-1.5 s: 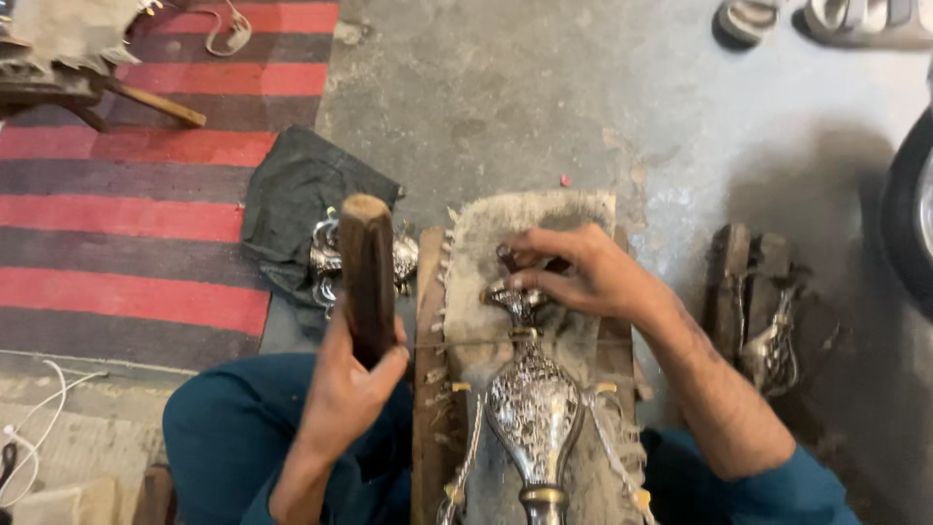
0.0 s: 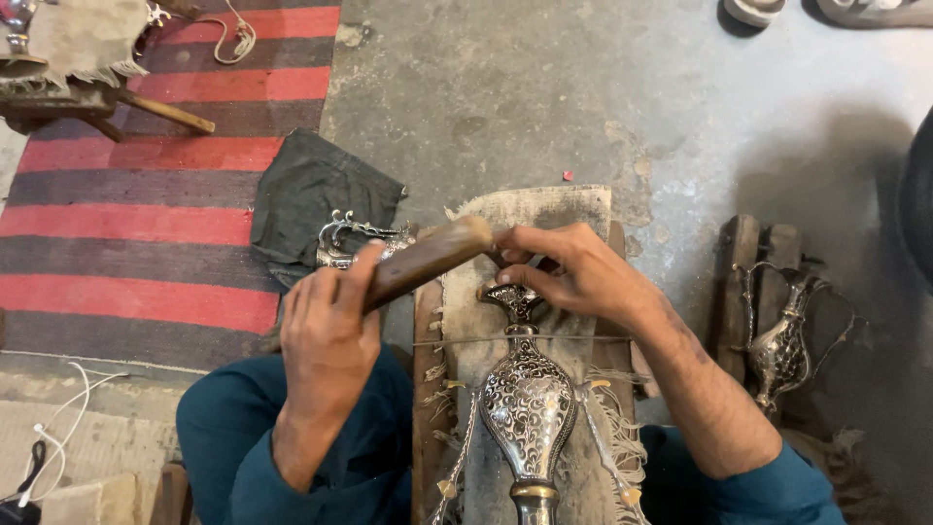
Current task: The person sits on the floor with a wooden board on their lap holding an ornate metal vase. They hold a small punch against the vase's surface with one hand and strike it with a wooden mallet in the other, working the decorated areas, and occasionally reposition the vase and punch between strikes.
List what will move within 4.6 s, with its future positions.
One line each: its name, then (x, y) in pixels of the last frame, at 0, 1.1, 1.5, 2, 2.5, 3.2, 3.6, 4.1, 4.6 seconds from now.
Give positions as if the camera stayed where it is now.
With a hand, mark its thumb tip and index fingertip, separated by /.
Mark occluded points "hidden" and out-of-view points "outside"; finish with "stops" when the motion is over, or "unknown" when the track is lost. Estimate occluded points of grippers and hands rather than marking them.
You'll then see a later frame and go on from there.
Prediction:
wooden mallet stick: (401, 271) (382, 273) (335, 301) (406, 272) (377, 253) (405, 256) (399, 264) (424, 273) (408, 267)
small metal punch: (500, 260) (497, 260) (521, 258) (515, 261) (523, 257) (521, 257) (524, 258) (529, 262) (538, 265)
left hand: (373, 306)/(371, 245) (374, 310)/(361, 256) (395, 347)/(373, 287) (383, 302)/(383, 232) (384, 307)/(362, 232) (392, 297)/(397, 225) (395, 297)/(406, 229) (386, 302)/(402, 234) (409, 318)/(396, 264)
right hand: (505, 280)/(493, 247) (513, 279)/(493, 241) (525, 278)/(510, 239) (525, 282)/(511, 251) (528, 277)/(520, 238) (527, 276)/(515, 245) (532, 275)/(520, 241) (535, 278)/(523, 244) (544, 282)/(533, 247)

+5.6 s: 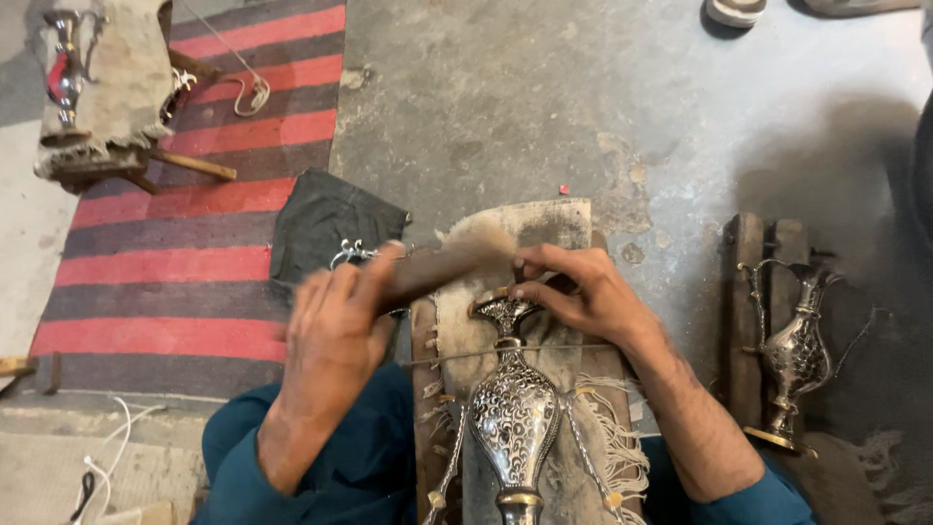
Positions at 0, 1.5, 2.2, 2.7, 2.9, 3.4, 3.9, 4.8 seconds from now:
wooden mallet stick: (408, 280) (402, 277) (404, 292) (422, 281) (426, 280) (403, 287) (412, 273) (373, 412)
small metal punch: (519, 271) (526, 274) (528, 278) (529, 281) (530, 280) (529, 280) (527, 280) (654, 230)
left hand: (376, 308)/(385, 239) (381, 321)/(380, 252) (378, 298)/(404, 242) (393, 306)/(403, 236) (393, 304)/(411, 240) (384, 291)/(412, 242) (391, 294)/(410, 240) (345, 461)/(375, 402)
right hand: (522, 291)/(516, 258) (529, 291)/(517, 259) (531, 296)/(521, 272) (529, 294)/(525, 263) (527, 293)/(525, 273) (531, 294)/(527, 273) (531, 294)/(521, 271) (638, 251)/(642, 234)

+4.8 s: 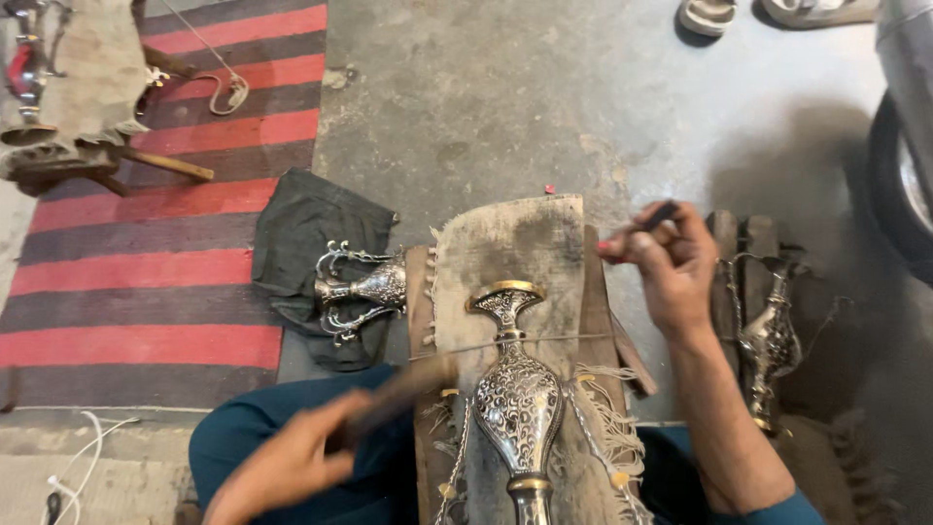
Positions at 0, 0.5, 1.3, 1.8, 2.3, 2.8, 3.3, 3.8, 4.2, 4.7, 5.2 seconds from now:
wooden mallet stick: (372, 411) (372, 436) (373, 492) stops
small metal punch: (650, 222) hidden hidden hidden hidden hidden hidden (690, 518) outside (669, 479) (675, 389)
ornate silver two-handled vase: (518, 404) (520, 401) (410, 263) (142, 304) (199, 345) (233, 375) stops
ornate silver two-handled vase: (383, 284) (383, 284) (383, 284) (383, 284) (383, 284) (383, 284) (383, 284) (372, 288) (281, 273) (480, 384) (521, 395)
thin string loop: (469, 347) (469, 347) (598, 311) (501, 378) (501, 378) (501, 378) (501, 378) (622, 449) (491, 506) (461, 512) (426, 519)
left hand: (348, 460)/(376, 400) (443, 487)/(495, 461) (364, 425)/(383, 342) (17, 296)/(2, 297) (102, 343)/(146, 332) (176, 396)/(216, 381) (333, 293)/(335, 273) (341, 279)/(333, 272) (247, 317)/(238, 308) (458, 523)/(471, 417) outside
right hand: (635, 243)/(639, 226) (571, 361)/(570, 333) (610, 316)/(606, 310) (587, 329)/(572, 323) (576, 350)/(568, 340) (567, 352)/(561, 339) (600, 323)/(603, 308) (639, 510)/(641, 498) outside outside outside

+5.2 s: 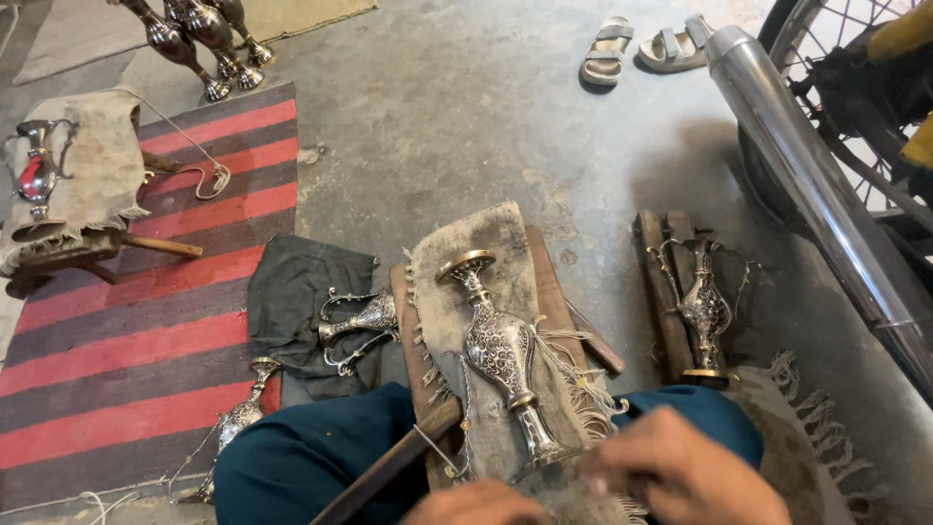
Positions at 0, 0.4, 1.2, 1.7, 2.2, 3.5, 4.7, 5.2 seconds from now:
wooden mallet stick: (388, 464) (388, 464) (388, 464) (388, 464) (388, 464) (362, 293) (374, 220) (387, 211)
small metal punch: (612, 320) (609, 280) hidden hidden (591, 299) (491, 246) stops
thin string loop: (437, 449) (497, 292) (527, 287) (522, 291) (447, 314) stops
left hand: (520, 522)/(524, 504) (413, 305)/(406, 305) (463, 271)/(467, 260) (460, 291)/(461, 278) (454, 301)/(456, 288) (393, 336)/(377, 295) (372, 240)/(404, 189) (371, 233)/(407, 183)
right hand: (616, 485)/(605, 484) (574, 288)/(589, 287) (500, 345)/(499, 327) (530, 324)/(523, 285) (573, 302)/(576, 282) (487, 260)/(487, 238) stops

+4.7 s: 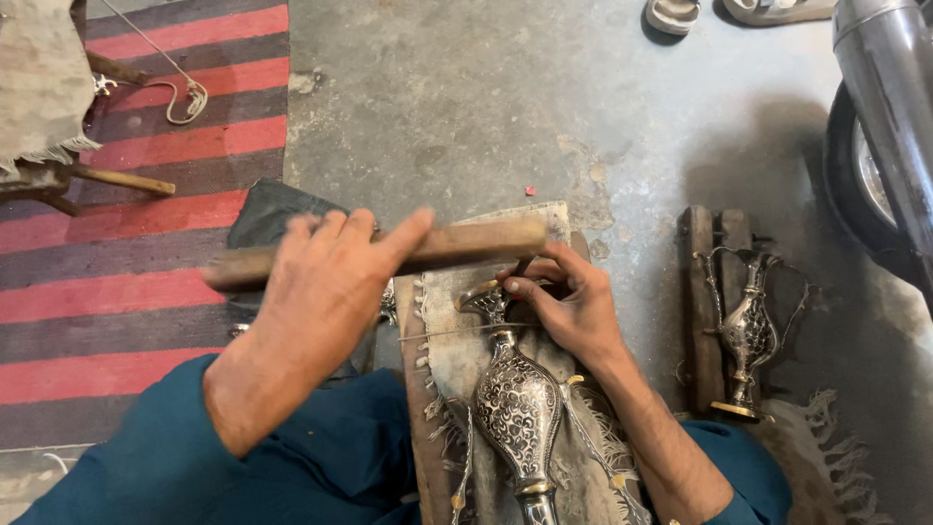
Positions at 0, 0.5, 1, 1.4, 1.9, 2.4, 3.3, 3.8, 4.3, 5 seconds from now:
wooden mallet stick: (379, 252) (402, 239) (400, 244) (397, 238) (413, 234) (384, 316) (349, 278) (324, 265) (329, 249) (328, 246)
small metal punch: (520, 270) (520, 268) (521, 270) (521, 270) (523, 277) (527, 268) (501, 269) stops
left hand: (374, 266)/(425, 202) (372, 257)/(429, 194) (380, 263)/(430, 194) (370, 249)/(427, 193) (378, 248)/(442, 186) (406, 355)/(389, 297) (348, 313)/(368, 236) (342, 282)/(381, 214) (341, 269)/(378, 203) (351, 268)/(377, 194)
right hand: (516, 285)/(519, 248) (516, 285)/(518, 249) (520, 284)/(521, 245) (518, 287)/(517, 247) (519, 286)/(519, 255) (522, 285)/(525, 249) (496, 287)/(500, 249) stops

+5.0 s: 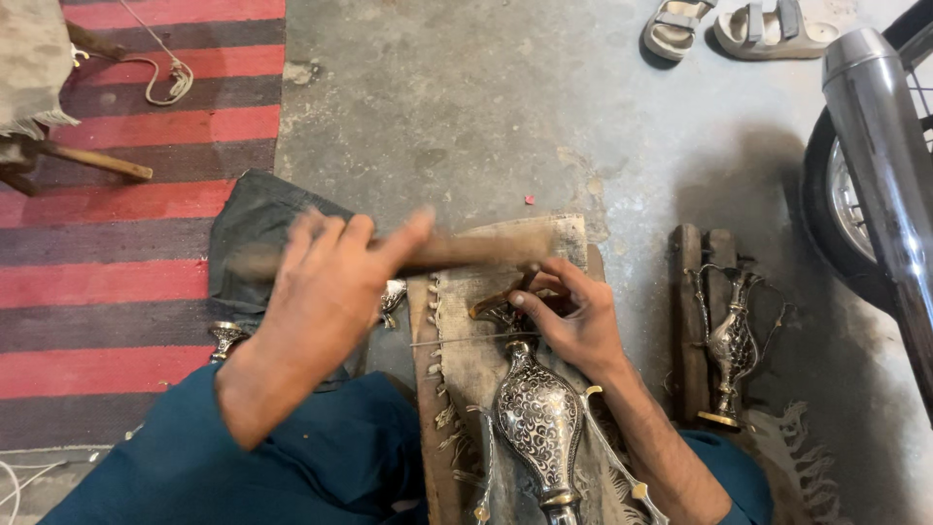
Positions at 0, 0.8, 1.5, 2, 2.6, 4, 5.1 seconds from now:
wooden mallet stick: (394, 255) (411, 239) (421, 228) (360, 322) (353, 402) (362, 369) (379, 366)
small metal punch: (525, 281) (527, 280) (535, 277) (580, 260) (452, 310) stops
left hand: (385, 274)/(423, 201) (386, 264)/(426, 197) (397, 243)/(458, 179) (336, 374)/(344, 302) (391, 444)/(368, 420) (384, 412)/(344, 359) (374, 395)/(339, 355)
right hand: (519, 298)/(522, 264) (521, 299)/(526, 261) (526, 296)/(532, 267) (574, 266)/(582, 233) (465, 329)/(439, 299) (465, 338)/(443, 313) (471, 332)/(445, 305)

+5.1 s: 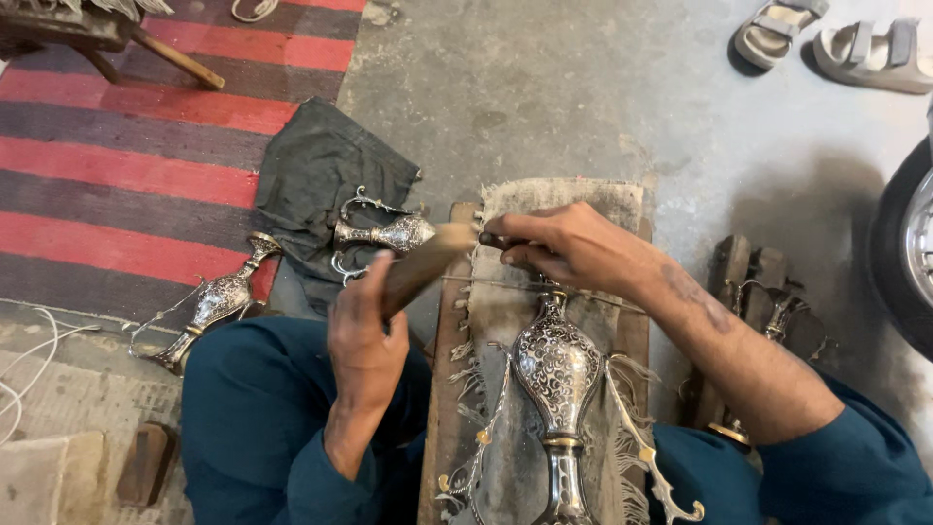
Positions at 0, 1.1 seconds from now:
wooden mallet stick: (411, 277) (386, 269)
left hand: (399, 306)/(377, 252) (409, 309)/(403, 245)

